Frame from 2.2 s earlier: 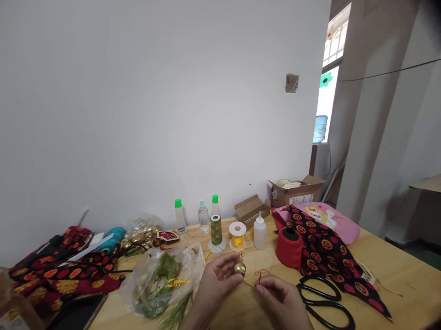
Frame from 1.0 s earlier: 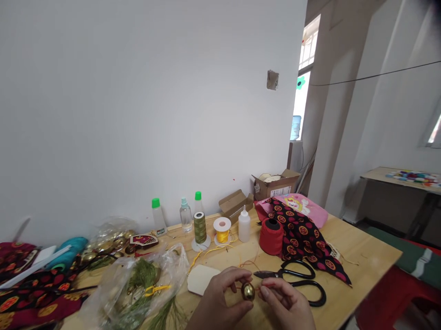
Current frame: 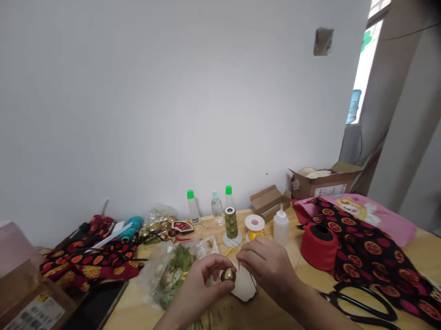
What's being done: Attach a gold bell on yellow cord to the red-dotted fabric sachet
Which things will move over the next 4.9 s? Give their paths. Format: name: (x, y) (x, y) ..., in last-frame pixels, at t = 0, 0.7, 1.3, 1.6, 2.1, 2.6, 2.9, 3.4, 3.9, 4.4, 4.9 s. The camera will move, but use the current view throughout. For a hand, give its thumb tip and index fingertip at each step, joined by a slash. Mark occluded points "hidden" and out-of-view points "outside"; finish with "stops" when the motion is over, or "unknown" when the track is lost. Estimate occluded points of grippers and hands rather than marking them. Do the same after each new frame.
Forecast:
gold bell: (229, 276) (233, 284) (231, 283) (232, 282) (233, 286) (234, 288) (235, 284) (238, 279) (237, 278) (239, 277) (242, 279)
thin red thread: (238, 267) (242, 273) (241, 275) hidden hidden hidden hidden hidden hidden hidden (232, 265)
left hand: (233, 283)/(233, 269) (239, 290)/(237, 276) (237, 291)/(237, 276) (236, 290)/(235, 274) (238, 276)/(235, 274) (236, 275)/(236, 273) (237, 272)/(235, 268) (230, 282)/(235, 279) (226, 275)/(235, 282) (228, 280)/(234, 285) (227, 273)/(221, 280)
right hand: (241, 256)/(239, 260) (245, 262)/(248, 272) (247, 265)/(252, 276) (243, 269)/(248, 282) (239, 285)/(234, 276) (240, 294)/(234, 284) (239, 300)/(234, 290) (240, 295)/(232, 278) (239, 295)/(231, 279) (241, 293)/(233, 278) (247, 294)/(238, 275)

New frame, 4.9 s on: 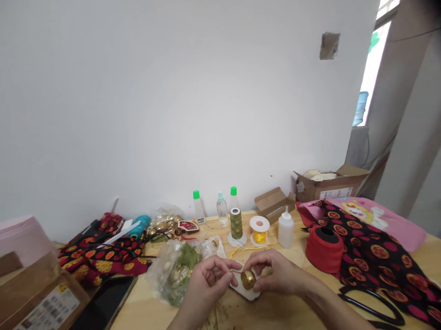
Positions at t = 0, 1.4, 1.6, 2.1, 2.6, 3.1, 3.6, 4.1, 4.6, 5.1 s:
gold bell: (248, 279) (259, 297) (261, 300) (261, 299) (281, 266) (281, 275) (285, 279) (288, 278) (278, 280) (249, 254)
cream-backed fabric sachet: (245, 284) (245, 284) (245, 284) (245, 284) (258, 272) (257, 281) (260, 284) (262, 281) (253, 269) (229, 240)
yellow cord: (238, 255) (244, 258) (247, 257) (249, 261) (283, 293) (280, 295) (283, 292) (284, 288) (262, 252) (258, 268)
thin red thread: (239, 264) (273, 291) (281, 296) hidden hidden hidden hidden hidden hidden hidden
left hand: (234, 272)/(228, 278) (266, 307)/(270, 296) (269, 314)/(270, 306) (265, 313)/(264, 281) (256, 301)/(251, 274) (255, 294)/(256, 291) (256, 296)/(253, 283) (265, 321)/(260, 274) (243, 279)/(251, 272) (218, 243)/(225, 237)
right hand: (254, 293)/(244, 274) (267, 278)/(263, 278) (268, 284)/(264, 282) (270, 280)/(264, 281) (277, 239)/(274, 240) (282, 241)/(280, 240) (286, 242)/(283, 241) (292, 241)/(290, 240) (284, 241)/(285, 245) (270, 250)/(269, 260)

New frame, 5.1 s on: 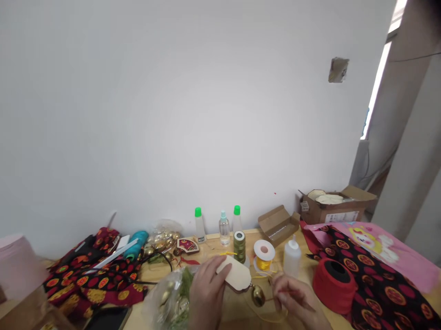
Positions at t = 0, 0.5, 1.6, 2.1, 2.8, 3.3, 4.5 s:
gold bell: (258, 296) (257, 305) (231, 282) (239, 299) (248, 320) outside hidden
cream-backed fabric sachet: (234, 273) (228, 274) (246, 301) (257, 304) stops
yellow cord: (267, 316) (267, 312) (259, 312) (267, 312) (262, 286) (271, 288) (275, 294)
left hand: (221, 276)/(229, 269) (215, 275)/(223, 267) (239, 281)/(238, 268) (255, 318)/(248, 296) (235, 322)/(240, 323) outside unknown
right hand: (281, 294)/(279, 305) (280, 312)/(277, 320) (239, 275)/(236, 278) (251, 276)/(249, 279) (249, 306)/(247, 312) (255, 321)/outside (253, 328)/outside

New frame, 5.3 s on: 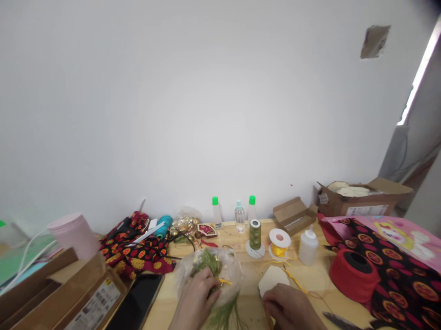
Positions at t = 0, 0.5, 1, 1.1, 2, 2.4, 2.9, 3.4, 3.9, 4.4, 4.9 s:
gold bell: hidden hidden (274, 315) (277, 314) (281, 315) (283, 317) stops
yellow cord: (290, 276) (290, 276) (289, 271) stops
thin red thread: hidden hidden hidden hidden (275, 279) (274, 285) (272, 283) (272, 284) stops
small gold bead cap: hidden hidden (262, 293) (271, 294) (269, 292) (272, 297) (271, 293) (271, 287) hidden hidden hidden
left hand: (218, 287)/(220, 292) (214, 273)/(214, 277) (261, 280)/(257, 284) (272, 283)/(268, 287) (271, 283)/(268, 285) (273, 286)/(270, 286) (272, 284)/(270, 284) (276, 288)/(274, 280) (276, 290)/(279, 298) (280, 294)/(281, 299) (278, 294)/(283, 305)
right hand: (269, 301)/(265, 309) (269, 301)/(264, 308) (274, 287)/(270, 297) (276, 284)/(272, 293) (273, 280)/(271, 288) (272, 286)/(271, 292) (273, 285)/(272, 290) (272, 284)/(273, 290) (276, 287)/(276, 294) (276, 287)/(277, 297) (276, 289)/(277, 298)

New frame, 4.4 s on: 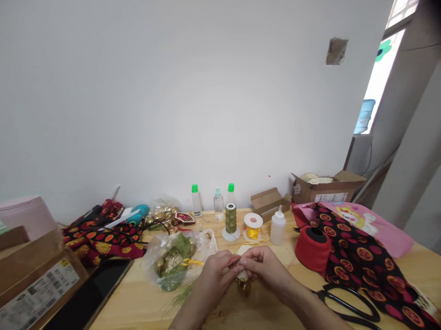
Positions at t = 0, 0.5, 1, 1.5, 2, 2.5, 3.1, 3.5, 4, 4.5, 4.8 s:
thin red thread: (238, 260) (239, 259) (240, 260) (241, 259) (240, 250) (243, 253) (244, 249) (240, 260) (239, 259) (237, 255) (236, 257)
left hand: (244, 265)/(246, 271) (243, 265)/(247, 276) (243, 266)/(246, 273) (241, 266)/(243, 277) (242, 266)/(246, 273) (243, 268)/(247, 277) (242, 261)/(248, 268) (243, 262)/(247, 276) (244, 263)/(245, 283) (238, 261)/(243, 277) (243, 262)/(244, 282)
right hand: (241, 258)/(242, 269) (241, 260)/(242, 270) (242, 260)/(245, 272) (241, 261)/(244, 272) (242, 260)/(245, 271) (243, 264)/(246, 271) (244, 253)/(243, 265) (242, 260)/(237, 264) (239, 262)/(237, 268) (240, 258)/(236, 262) (242, 263)/(237, 266)

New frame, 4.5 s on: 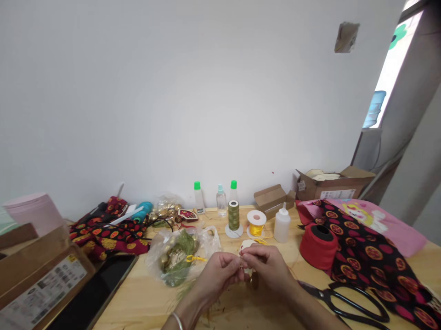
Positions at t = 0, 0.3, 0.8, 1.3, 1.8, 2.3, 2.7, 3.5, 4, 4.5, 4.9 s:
small gold bead cap: (242, 267) hidden hidden hidden hidden hidden (246, 261) (247, 268) (248, 272) stops
left hand: (242, 259)/(246, 274) (246, 259)/(247, 279) (248, 260)/(248, 278) (244, 255)/(245, 272) (246, 260)/(251, 271) (244, 259)/(247, 273) (244, 260)/(247, 265) (244, 260)/(246, 264) (244, 263)/(244, 270) (244, 260)/(244, 267) (243, 263)/(243, 271)
right hand: (243, 255)/(239, 260) (245, 261)/(241, 264) (245, 262)/(246, 272) (243, 253)/(242, 263) (241, 255)/(245, 263) (243, 254)/(246, 263) (245, 250)/(256, 264) (248, 251)/(258, 267) (245, 259)/(249, 268) (247, 253)/(250, 270) (243, 259)/(246, 268)

